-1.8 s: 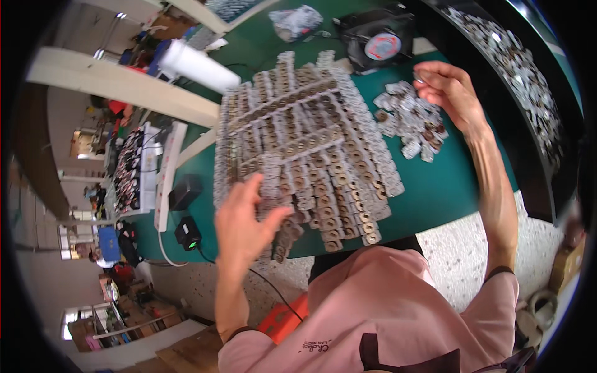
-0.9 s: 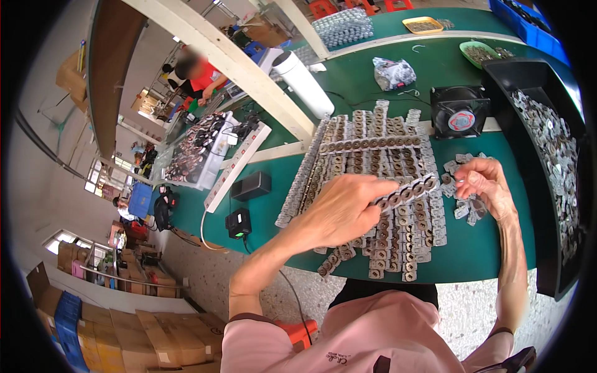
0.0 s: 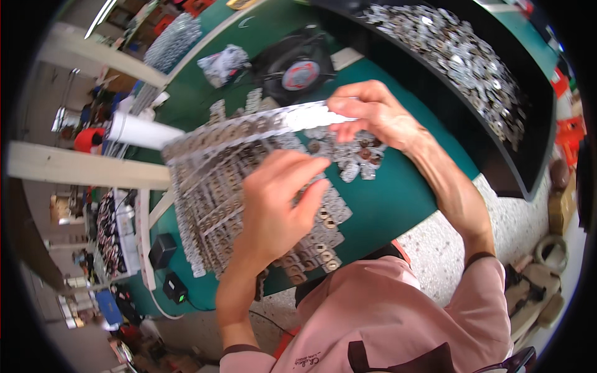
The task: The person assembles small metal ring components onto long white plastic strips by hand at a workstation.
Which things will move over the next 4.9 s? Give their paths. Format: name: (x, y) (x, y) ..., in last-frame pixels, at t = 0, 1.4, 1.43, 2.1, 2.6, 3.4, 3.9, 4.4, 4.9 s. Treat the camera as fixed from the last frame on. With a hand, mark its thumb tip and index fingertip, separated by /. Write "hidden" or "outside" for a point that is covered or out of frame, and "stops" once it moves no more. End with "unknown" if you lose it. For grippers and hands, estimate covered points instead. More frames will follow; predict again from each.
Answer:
long white strip of linked metal pieces: (257, 126) (234, 158) (234, 158) (269, 162) (289, 194) (255, 148) (251, 157) (255, 152) (251, 151)
left hand: (317, 180)/(322, 160) (266, 138)/(268, 131) (267, 138)/(269, 130) (295, 235)/(297, 225) (265, 267)/(268, 256) (293, 126)/(297, 109) (290, 127)/(293, 118) (295, 130)/(298, 122) (300, 132)/(297, 125)
right hand: (334, 104)/(327, 115) (321, 140)/(316, 141) (321, 140)/(316, 141) (339, 94)/(323, 121) (324, 130)/(318, 143) (325, 104)/(310, 118) (329, 110)/(325, 110) (327, 124)/(321, 120) (328, 131)/(318, 122)

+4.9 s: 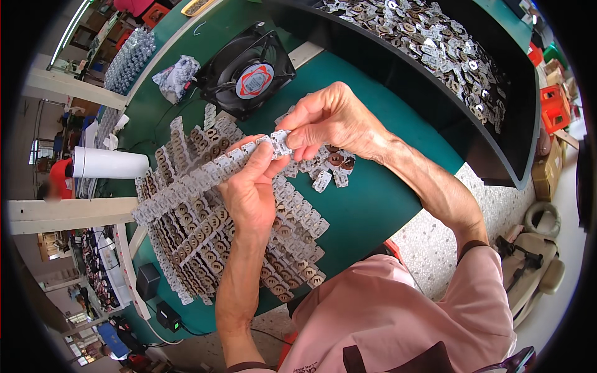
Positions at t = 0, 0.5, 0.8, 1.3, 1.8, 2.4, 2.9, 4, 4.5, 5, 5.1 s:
small round metal ring: (287, 140) (285, 135) (282, 136) (277, 130) (283, 130) (285, 129) (285, 126) stops
left hand: (262, 144)/(258, 136) (262, 144)/(258, 135) (259, 146)/(262, 136) (257, 143)/(263, 130) (272, 139)/(269, 130) (274, 139)/(269, 130) (275, 138)/(268, 128) stops
right hand: (293, 141)/(281, 131) (288, 136)/(281, 132) (281, 135)/(275, 139) (282, 129)/(274, 131) (287, 130)/(282, 129) (285, 128)/(283, 128) (289, 124)/(284, 124) stops

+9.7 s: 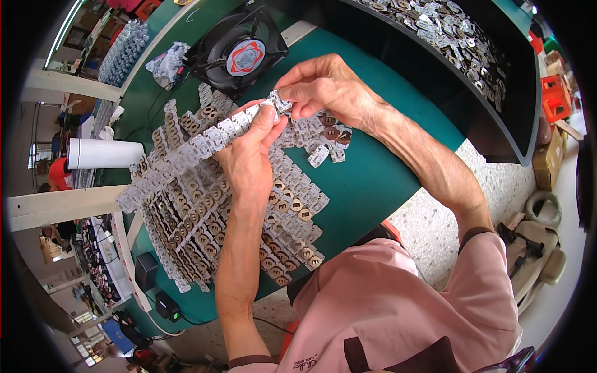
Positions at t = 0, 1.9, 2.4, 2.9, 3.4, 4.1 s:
long white strip of linked metal pieces: (200, 147) (188, 154) (199, 144) (198, 147) (203, 141) (211, 143)
small round metal ring: (280, 94) (295, 73) (281, 100) (279, 107) (280, 100) (273, 100)
left hand: (270, 107)/(264, 102) (292, 121)/(275, 100) (249, 107)/(263, 99) (253, 111)/(263, 102) (254, 104)/(264, 95) (243, 115)/(258, 103)
right hand: (284, 93)/(279, 93) (298, 69)/(296, 68) (283, 100)/(280, 98) (282, 105)/(276, 103) (283, 100)/(277, 97) (275, 99)/(271, 102)

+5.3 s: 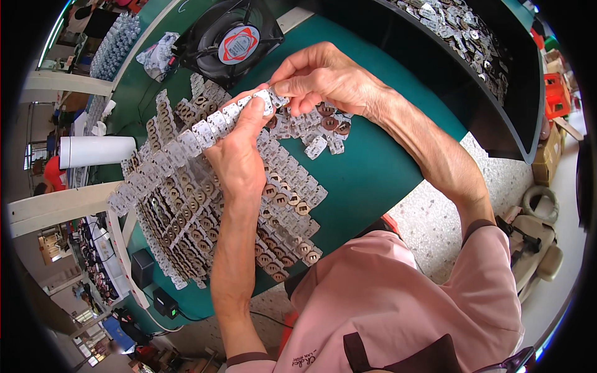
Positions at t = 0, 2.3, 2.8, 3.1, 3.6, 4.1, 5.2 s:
right hand: (276, 89)/(273, 90) (277, 82)/(275, 81) (277, 84)/(276, 83) (274, 83)/(274, 81) (280, 82)/(279, 83) (277, 83)/(277, 82) (278, 79)/(276, 76)

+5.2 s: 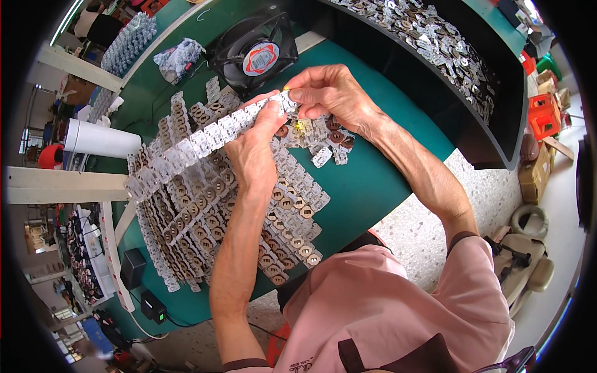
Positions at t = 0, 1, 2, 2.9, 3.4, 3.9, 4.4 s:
long white strip of linked metal pieces: (205, 141) (202, 134) (208, 137) (207, 134) (203, 132) (213, 138) (217, 133)
small round metal ring: (290, 95) hidden (291, 93) (289, 111) (284, 105) (294, 102) (292, 102)
left hand: (272, 101)/(271, 95) (300, 116)/(281, 95) (268, 107)/(276, 101) (271, 110)/(264, 105) (272, 104)/(266, 100) (270, 113)/(267, 103) (269, 110)/(271, 103)
right hand: (292, 94)/(289, 91) (306, 88)/(301, 87) (295, 91)/(288, 88) (293, 113)/(285, 108) (286, 105)/(282, 102) (295, 101)/(291, 104) (292, 100)/(286, 103)

